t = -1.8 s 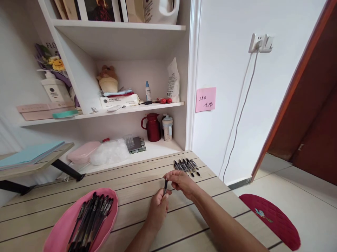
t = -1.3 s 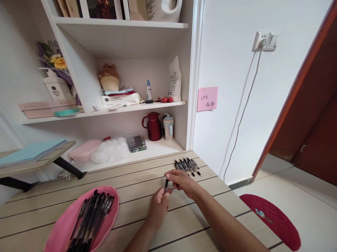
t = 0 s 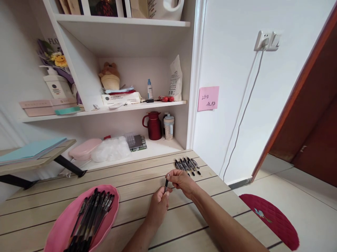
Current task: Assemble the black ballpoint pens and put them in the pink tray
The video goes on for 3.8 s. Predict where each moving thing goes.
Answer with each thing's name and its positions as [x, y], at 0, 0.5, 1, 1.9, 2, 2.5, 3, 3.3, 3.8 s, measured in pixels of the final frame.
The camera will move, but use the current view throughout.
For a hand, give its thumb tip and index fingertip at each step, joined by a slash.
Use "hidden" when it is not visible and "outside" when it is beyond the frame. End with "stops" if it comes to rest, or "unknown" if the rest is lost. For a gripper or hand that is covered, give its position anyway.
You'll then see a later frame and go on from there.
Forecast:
black ballpoint pen: [166, 187] [164, 186] [163, 186] [165, 188] [165, 188] [165, 186] [103, 195] [85, 207] hidden
clear and black pen cap: hidden hidden [168, 171] [166, 178] [166, 179] [166, 178] [110, 185] hidden hidden
left hand: [170, 193]/[173, 191] [168, 191]/[170, 190] [168, 191]/[170, 192] [168, 191]/[171, 193] [168, 190]/[171, 194] [169, 190]/[172, 190] [106, 198]/[107, 202] [82, 214]/[83, 217] [157, 190]/[158, 189]
right hand: [166, 178]/[169, 179] [180, 164]/[180, 165] [172, 173]/[170, 170] [165, 174]/[165, 175] [165, 175]/[165, 176] [169, 176]/[169, 181] [184, 174]/[185, 174] [184, 177]/[183, 177] [164, 199]/[169, 207]

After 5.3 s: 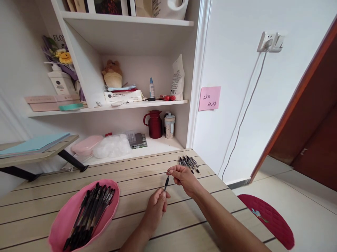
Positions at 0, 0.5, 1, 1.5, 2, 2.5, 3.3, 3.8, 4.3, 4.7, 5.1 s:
clear and black pen cap: hidden hidden hidden hidden hidden hidden hidden hidden [168, 170] [176, 165] [171, 172]
right hand: [169, 171]/[169, 173] [167, 175]/[173, 179] [168, 176]/[171, 179] [169, 177]/[171, 178] [168, 177]/[170, 178] [168, 178]/[170, 178] [168, 178]/[169, 179] [178, 163]/[179, 163] [170, 177]/[169, 173] [173, 167]/[173, 166] [167, 179]/[169, 178]

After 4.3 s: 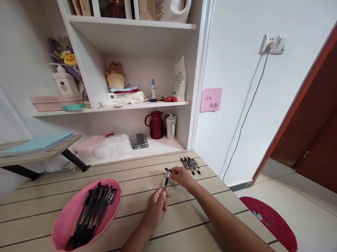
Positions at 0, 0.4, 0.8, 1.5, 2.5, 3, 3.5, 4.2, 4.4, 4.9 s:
black ballpoint pen: [165, 186] [167, 188] [167, 188] [166, 189] [94, 199] hidden hidden hidden hidden hidden
black ballpoint pen: hidden hidden hidden hidden hidden [177, 172] [159, 191] [168, 185] [169, 186] [170, 187]
clear and black pen cap: [169, 171] [177, 165] [172, 172] [169, 180] hidden hidden hidden hidden hidden hidden
left hand: [167, 192]/[169, 198] [168, 193]/[170, 199] [168, 193]/[170, 199] [168, 194]/[169, 200] [94, 205]/[93, 206] [153, 194]/[154, 192] [162, 184]/[164, 188] [171, 189]/[173, 196] [172, 191]/[174, 197] [172, 192]/[174, 197]
right hand: [171, 177]/[171, 174] [174, 168]/[175, 167] [168, 179]/[171, 178] [166, 177]/[168, 180] [197, 182]/[199, 185] [182, 179]/[183, 183] [189, 172]/[189, 173] [178, 172]/[177, 170] [175, 169]/[175, 169] [172, 175]/[173, 176]

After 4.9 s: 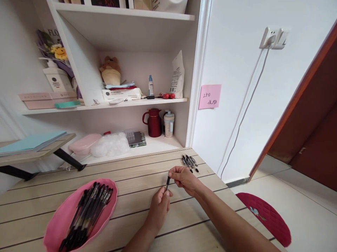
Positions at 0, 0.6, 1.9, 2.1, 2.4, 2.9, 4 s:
right hand: [169, 174]/[170, 175] [168, 177]/[175, 178] [170, 178]/[173, 179] [170, 178]/[175, 179] [170, 178]/[174, 179] [173, 170]/[174, 173] [176, 166]/[176, 167]

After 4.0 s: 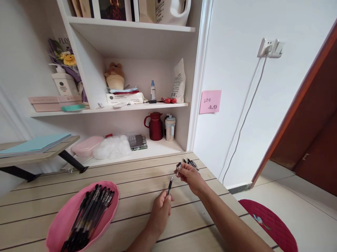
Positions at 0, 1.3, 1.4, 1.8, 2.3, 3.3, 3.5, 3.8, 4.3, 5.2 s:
black ballpoint pen: [169, 190] [168, 190] [168, 191] [168, 191] [161, 188] hidden hidden hidden hidden hidden
black ballpoint pen: hidden hidden hidden hidden hidden hidden hidden [178, 175] [161, 191] [172, 188]
clear and black pen cap: [178, 169] [170, 180] [170, 181] [169, 181] [165, 180] hidden hidden hidden hidden hidden
left hand: [171, 196]/[173, 201] [171, 195]/[173, 201] [171, 196]/[173, 201] [171, 196]/[173, 199] [159, 195]/[161, 197] [125, 200]/[125, 204] [149, 206]/[151, 208] [167, 194]/[167, 192] [163, 188]/[164, 190] [174, 196]/[175, 201]
right hand: [177, 169]/[178, 171] [168, 181]/[168, 179] [168, 181]/[168, 179] [167, 182]/[167, 180] [178, 193]/[180, 200] [192, 181]/[192, 184] [193, 174]/[194, 176] [183, 183]/[184, 187] [194, 172]/[195, 173] [180, 171]/[180, 172]

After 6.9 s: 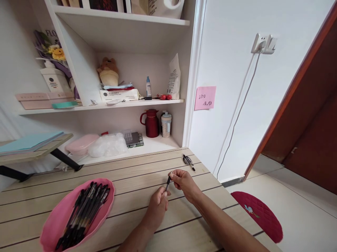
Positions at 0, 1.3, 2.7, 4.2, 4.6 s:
right hand: [170, 174]/[172, 178] [172, 175]/[172, 177] [172, 176]/[174, 178] [175, 166]/[176, 169] [174, 166]/[177, 167]

